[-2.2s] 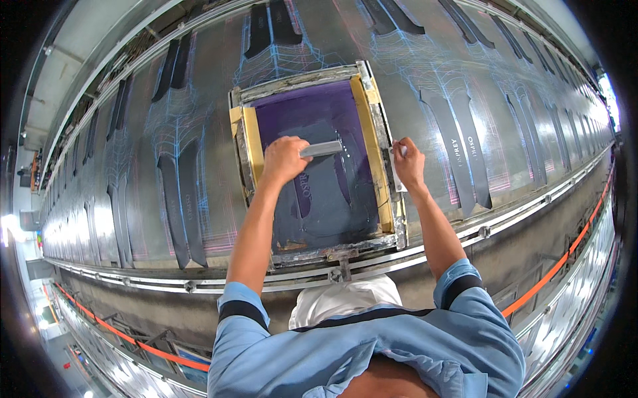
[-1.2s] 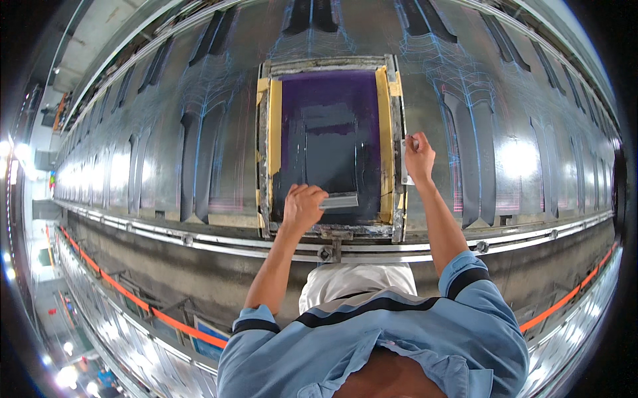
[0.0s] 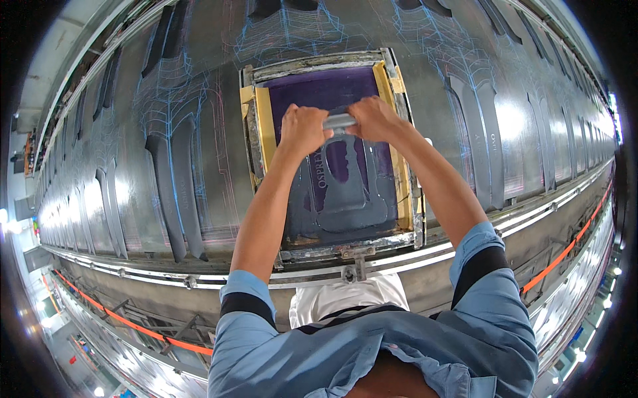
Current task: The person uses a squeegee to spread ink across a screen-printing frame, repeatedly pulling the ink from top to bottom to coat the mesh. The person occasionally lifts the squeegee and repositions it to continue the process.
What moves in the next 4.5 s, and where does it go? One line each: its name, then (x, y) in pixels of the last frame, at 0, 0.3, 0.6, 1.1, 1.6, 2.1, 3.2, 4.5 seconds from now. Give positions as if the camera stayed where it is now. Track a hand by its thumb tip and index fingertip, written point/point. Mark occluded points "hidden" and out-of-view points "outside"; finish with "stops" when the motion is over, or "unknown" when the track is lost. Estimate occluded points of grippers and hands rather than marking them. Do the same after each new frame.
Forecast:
metal-handled squeegee: (336, 121) (350, 204) (341, 142) (339, 135) (352, 214) (331, 138) (203, 229) (191, 155)
screen-printing frame with purple mesh: (330, 154) (330, 154) (330, 154) (330, 154) (330, 154) (331, 146) (204, 173) (205, 176)
left hand: (331, 138)/(320, 130) (339, 206)/(334, 196) (334, 155)/(326, 145) (334, 151)/(324, 142) (344, 219)/(345, 210) (323, 148)/(326, 137) (202, 234)/(198, 226) (189, 168)/(182, 162)
right hand: (353, 134)/(356, 125) (366, 202)/(364, 191) (356, 152)/(358, 142) (353, 148)/(354, 139) (414, 126)/(424, 125) (420, 132)/(424, 135) (259, 151)/(267, 153) (200, 165)/(203, 155)

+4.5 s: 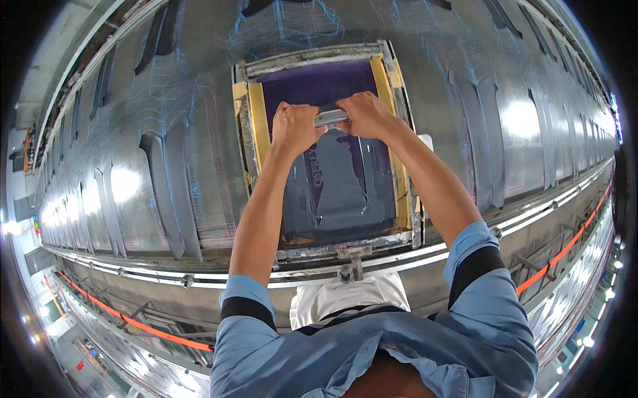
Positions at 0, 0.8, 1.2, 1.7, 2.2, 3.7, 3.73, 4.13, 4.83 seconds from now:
metal-handled squeegee: (330, 117) (328, 105) (332, 116) (346, 203) (328, 142) (374, 206) (370, 205) (302, 197) (331, 174)
left hand: (327, 132)/(315, 124) (322, 118)/(313, 110) (328, 134)/(316, 125) (335, 211)/(337, 201) (321, 150)/(321, 141) (364, 198)/(377, 202) (360, 198)/(373, 203) (302, 215)/(288, 212) (328, 188)/(315, 178)
right hand: (344, 130)/(347, 119) (342, 114)/(344, 104) (344, 130)/(346, 120) (394, 132)/(408, 126) (421, 125)/(422, 130) (411, 124)/(414, 129) (410, 125)/(414, 130) (411, 120)/(415, 124) (417, 122)/(420, 128)

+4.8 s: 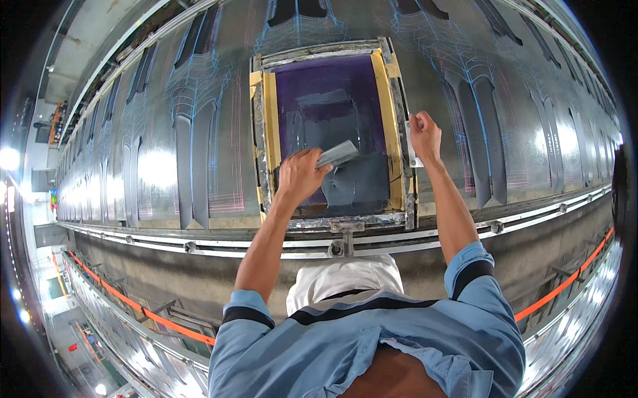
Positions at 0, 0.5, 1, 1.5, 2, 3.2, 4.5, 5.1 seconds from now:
metal-handled squeegee: (332, 157) (334, 120) (346, 190) (331, 105) (344, 189) (345, 182) (326, 189) (331, 140)
left hand: (329, 169)/(318, 160) (322, 127)/(320, 119) (334, 191)/(333, 182) (326, 113)/(321, 106) (333, 192)/(333, 181) (333, 190)/(336, 179) (325, 197)/(323, 183) (323, 149)/(320, 139)
right hand: (411, 117)/(416, 123) (355, 111)/(361, 104) (360, 188)/(359, 179) (345, 113)/(347, 105) (358, 193)/(358, 182) (402, 116)/(412, 115) (403, 118)/(409, 126) (381, 110)/(390, 108)

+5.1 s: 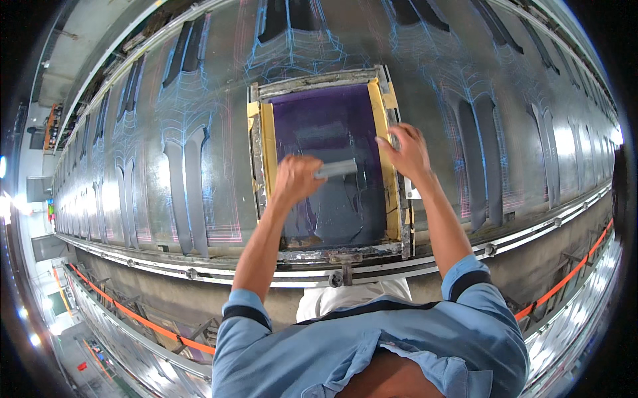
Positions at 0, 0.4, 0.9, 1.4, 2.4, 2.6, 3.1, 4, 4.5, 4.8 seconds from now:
metal-handled squeegee: (329, 170) (330, 150) (330, 148) (343, 224) (340, 214) (341, 214) (321, 151) (327, 223) (327, 187) (325, 137)
left hand: (322, 180)/(319, 169) (321, 163)/(320, 154) (323, 159)/(318, 150) (331, 224)/(331, 214) (328, 214)/(328, 207) (329, 221)/(332, 212) (316, 158)/(315, 151) (317, 229)/(321, 217) (320, 194)/(318, 185) (316, 148)/(316, 138)
right hand: (379, 139)/(388, 135) (342, 158)/(344, 151) (343, 156)/(345, 148) (356, 219)/(355, 212) (346, 216)/(350, 201) (390, 152)/(401, 144) (408, 144)/(414, 154) (402, 145)/(407, 152) (390, 145)/(400, 140) (337, 145)/(340, 137)

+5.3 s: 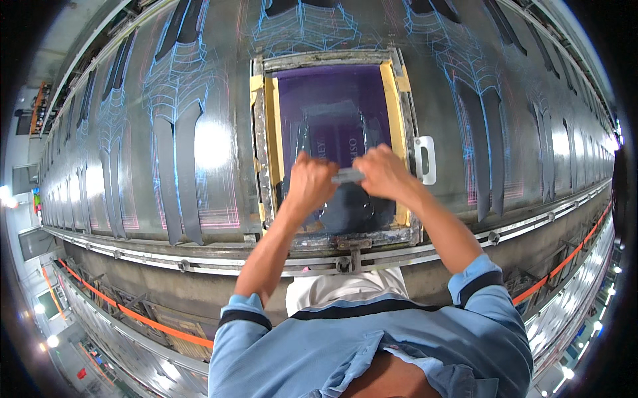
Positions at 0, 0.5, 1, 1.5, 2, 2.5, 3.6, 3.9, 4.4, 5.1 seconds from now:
metal-handled squeegee: (346, 176) (347, 179) (342, 130) (340, 138) (349, 207) (332, 126) (331, 210) (341, 196) (338, 124) (341, 120)
left hand: (334, 181)/(334, 171) (333, 183)/(335, 173) (332, 140)/(328, 129) (330, 150)/(329, 140) (335, 213)/(341, 200) (324, 134)/(329, 125) (326, 222)/(322, 203) (331, 209)/(331, 189) (328, 136)/(327, 125) (332, 133)/(329, 122)
right hand: (362, 178)/(361, 170) (363, 182)/(360, 173) (355, 139)/(358, 131) (354, 147)/(355, 141) (415, 128)/(422, 131) (422, 130)/(427, 139) (422, 129)/(426, 136) (414, 136)/(417, 143) (350, 133)/(354, 123) (355, 130)/(357, 123)

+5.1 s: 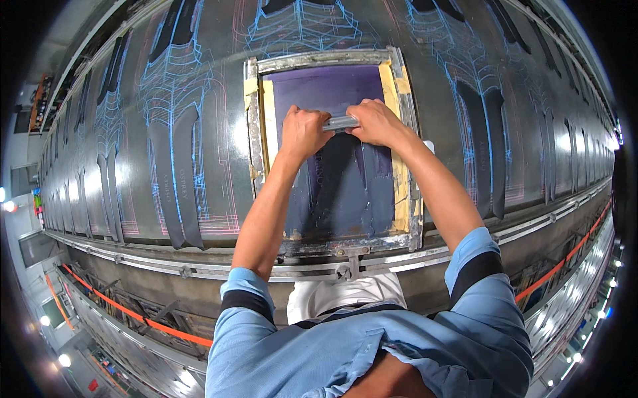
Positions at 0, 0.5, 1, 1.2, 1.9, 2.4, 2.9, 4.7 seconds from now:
metal-handled squeegee: (339, 123) (350, 201) (338, 122) (342, 148) (337, 159) (345, 220) (335, 205) (349, 187)
left hand: (330, 138)/(327, 126) (335, 201)/(336, 193) (329, 131)/(325, 119) (333, 161)/(329, 150) (328, 169)/(323, 161) (331, 225)/(342, 210) (329, 211)/(330, 202) (332, 194)/(337, 186)
right hand: (353, 133)/(355, 126) (365, 203)/(362, 191) (350, 125)/(352, 119) (357, 155)/(355, 149) (417, 133)/(420, 139) (426, 129)/(430, 135) (419, 132)/(419, 136) (364, 193)/(361, 184)

